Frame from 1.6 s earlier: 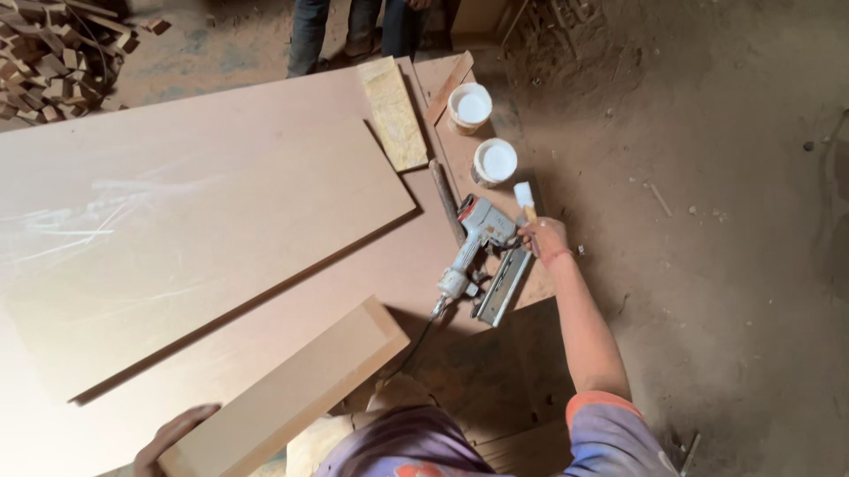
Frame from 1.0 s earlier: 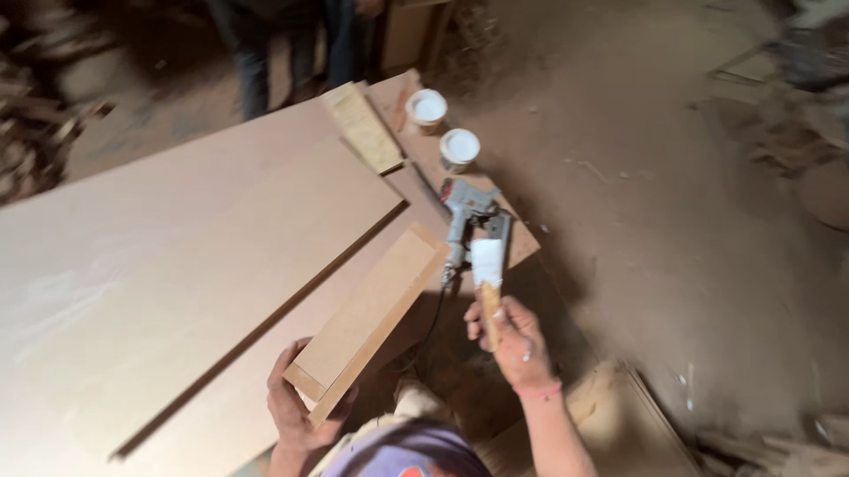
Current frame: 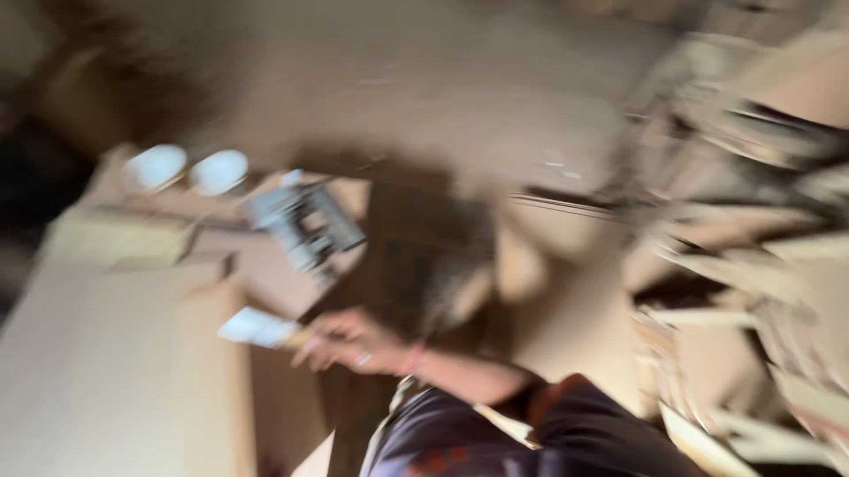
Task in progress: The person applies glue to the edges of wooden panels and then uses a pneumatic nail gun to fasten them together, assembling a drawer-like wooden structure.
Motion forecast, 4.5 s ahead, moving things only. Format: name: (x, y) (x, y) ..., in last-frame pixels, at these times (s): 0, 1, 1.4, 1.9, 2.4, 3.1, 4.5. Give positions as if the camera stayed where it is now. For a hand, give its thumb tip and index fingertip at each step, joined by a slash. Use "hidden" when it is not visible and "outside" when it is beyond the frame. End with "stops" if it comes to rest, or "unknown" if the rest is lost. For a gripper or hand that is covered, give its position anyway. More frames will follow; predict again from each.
glue spreader with wooden handle: (276, 333) (291, 408) (294, 371) (290, 324) (274, 271) (266, 260) (275, 367)
thick hollow wooden panel: (245, 384) (238, 360) (242, 356) (239, 372) (236, 388) (233, 392) (233, 382)
left hand: (268, 445)/outside (289, 417)/(209, 445) (289, 413)/(213, 436) (285, 425)/(206, 456) (280, 445)/outside (273, 453)/outside (277, 437)/(194, 468)
right hand: (314, 347)/(302, 352) (326, 397)/(292, 396) (330, 357)/(294, 358) (322, 314)/(300, 297) (304, 284)/(293, 262) (300, 269)/(284, 253) (320, 365)/(284, 360)

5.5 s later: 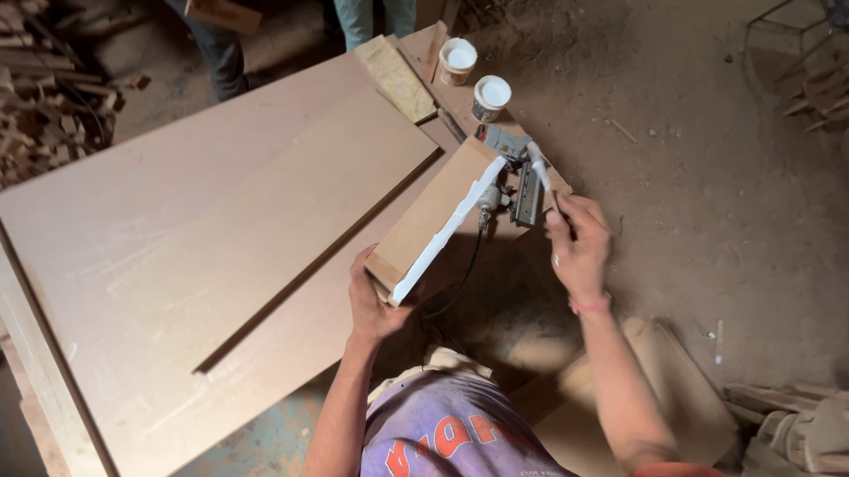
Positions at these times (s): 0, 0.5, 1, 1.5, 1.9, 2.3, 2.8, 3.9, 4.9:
glue spreader with wooden handle: (545, 182) (441, 226) (464, 289) (546, 289) (527, 281) (440, 296) (388, 367) (437, 280) (296, 471)
thick hollow wooden panel: (435, 220) (407, 226) (410, 224) (418, 223) (423, 287) (409, 384) (384, 414) (417, 445) outside
left hand: (421, 285)/(374, 247) (377, 302)/(343, 247) (363, 288)/(363, 252) (374, 253)/(376, 276) (388, 303)/(376, 329) (401, 368)/(386, 399) (391, 415)/(372, 429) outside outside
right hand: (552, 214)/(549, 200) (433, 251)/(438, 233) (453, 314)/(444, 310) (536, 311)/(528, 298) (505, 298)/(498, 291) (456, 335)/(445, 327) (421, 391)/(416, 382) (477, 325)/(467, 319) (328, 469)/(299, 459)

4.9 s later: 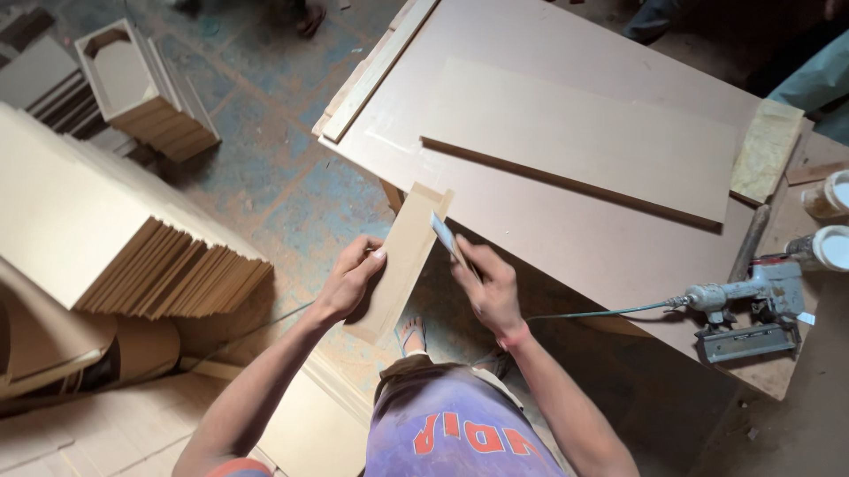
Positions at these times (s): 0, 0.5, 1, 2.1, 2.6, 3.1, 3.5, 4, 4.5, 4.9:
glue spreader with wooden handle: (450, 242) (442, 353) (473, 245) (508, 221) (499, 241) (446, 281) (443, 356) (438, 347) (442, 306) (434, 326)
thick hollow wooden panel: (401, 262) (421, 265) (414, 266) (422, 278) (424, 281) (428, 272) (416, 256) (409, 260) (408, 263) (416, 266)
left hand: (383, 252)/(388, 251) (401, 249)/(409, 247) (397, 254)/(404, 251) (405, 264)/(410, 261) (411, 269)/(416, 266) (412, 256)/(416, 255) (401, 244)/(405, 246) (392, 247)/(395, 249) (396, 251)/(398, 252) (402, 250)/(406, 252)
right hand: (459, 266)/(458, 240) (467, 355)/(453, 334) (478, 272)/(483, 248) (516, 248)/(519, 226) (509, 264)/(515, 240) (458, 311)/(458, 277) (467, 369)/(450, 358) (467, 360)/(455, 349) (469, 333)/(450, 307) (483, 326)/(454, 305)

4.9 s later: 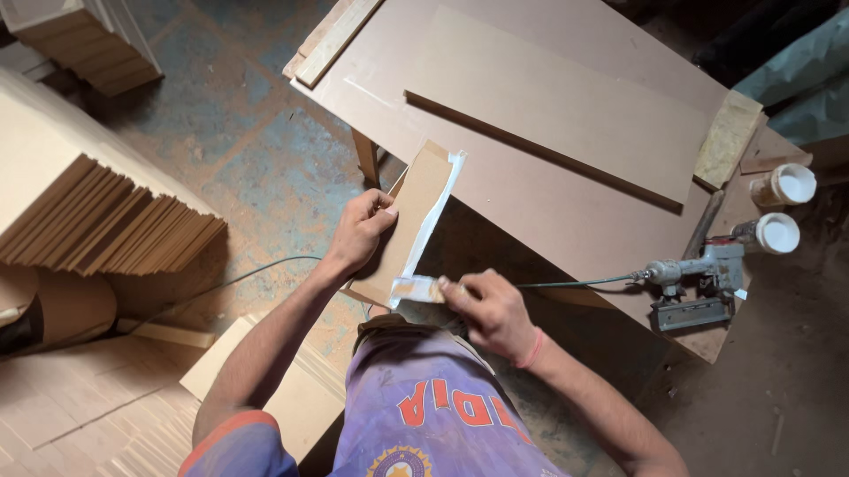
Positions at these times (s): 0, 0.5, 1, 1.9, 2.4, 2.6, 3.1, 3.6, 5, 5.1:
glue spreader with wooden handle: (427, 290) (504, 168) (507, 166) (628, 264) (803, 261) (787, 255) hidden hidden hidden hidden
thick hollow wooden panel: (406, 228) (414, 229) (413, 229) (367, 240) (358, 266) (354, 276) (343, 304) (293, 229) outside outside
left hand: (393, 211)/(395, 213) (402, 212)/(400, 215) (401, 212)/(399, 213) (357, 225)/(351, 229) unknown
right hand: (476, 291)/(451, 269) (513, 199)/(512, 174) (509, 198)/(515, 170) (616, 290)/(636, 272) (796, 265)/(810, 260) (780, 256)/(793, 253) (703, 228)/(729, 223) (424, 192)/(422, 184) (317, 33)/(329, 33) (309, 42)/(323, 43)

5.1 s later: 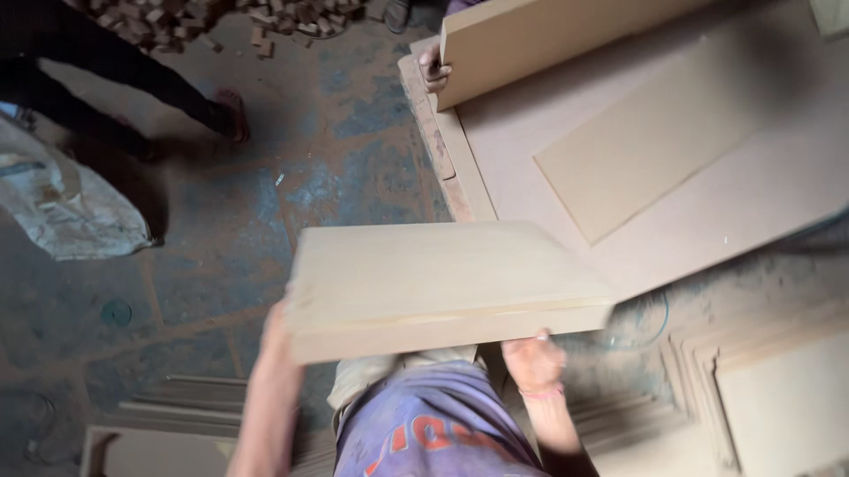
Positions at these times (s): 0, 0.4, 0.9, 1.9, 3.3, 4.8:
thick hollow wooden panel: (444, 289) (526, 291) (518, 274) (498, 245) (497, 246) (475, 212)
long flat wooden board: (570, 40) (570, 40) (532, 107) (506, 110) (527, 110) (543, 72)
left hand: (300, 282)/(320, 279) (444, 198)/(465, 213) (431, 135)/(429, 113) (435, 118)/(442, 110) (420, 120)/(482, 86) (398, 135)/(431, 99)
right hand: (540, 333)/(535, 315) (536, 334)/(548, 317) (517, 333)/(535, 328) (488, 272)/(505, 269) (477, 258)/(483, 262) (475, 261)/(526, 240)

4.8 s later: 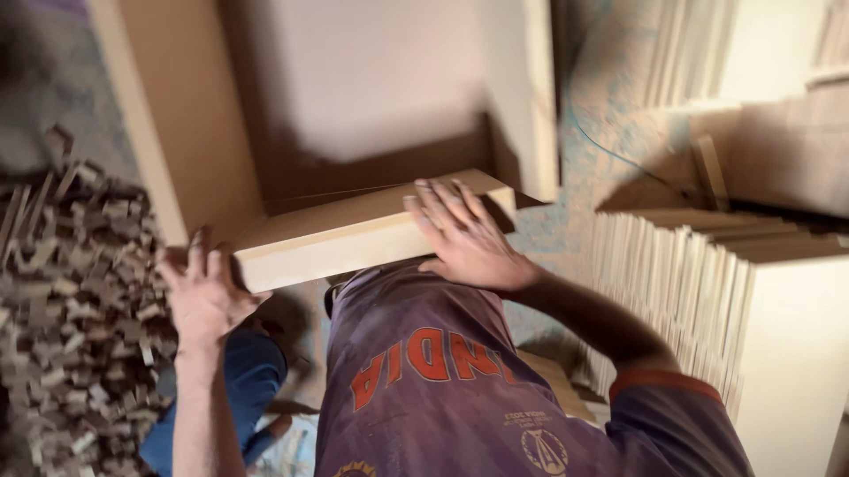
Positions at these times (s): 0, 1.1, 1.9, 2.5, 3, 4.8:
thick hollow wooden panel: (371, 232) (373, 236) (395, 243) (364, 232) (345, 231) hidden
long flat wooden board: (520, 93) (520, 93) (536, 106) (510, 95) (483, 50) (453, 37)
left hand: (269, 288)/(228, 248) (279, 310)/(253, 253) (280, 305)/(255, 249) (361, 279)/(347, 218) (537, 189)/(499, 145) unknown
right hand: (427, 261)/(417, 199) (447, 242)/(447, 218) (532, 151)/(565, 108) (508, 141)/(508, 103) (488, 116)/(516, 73) outside

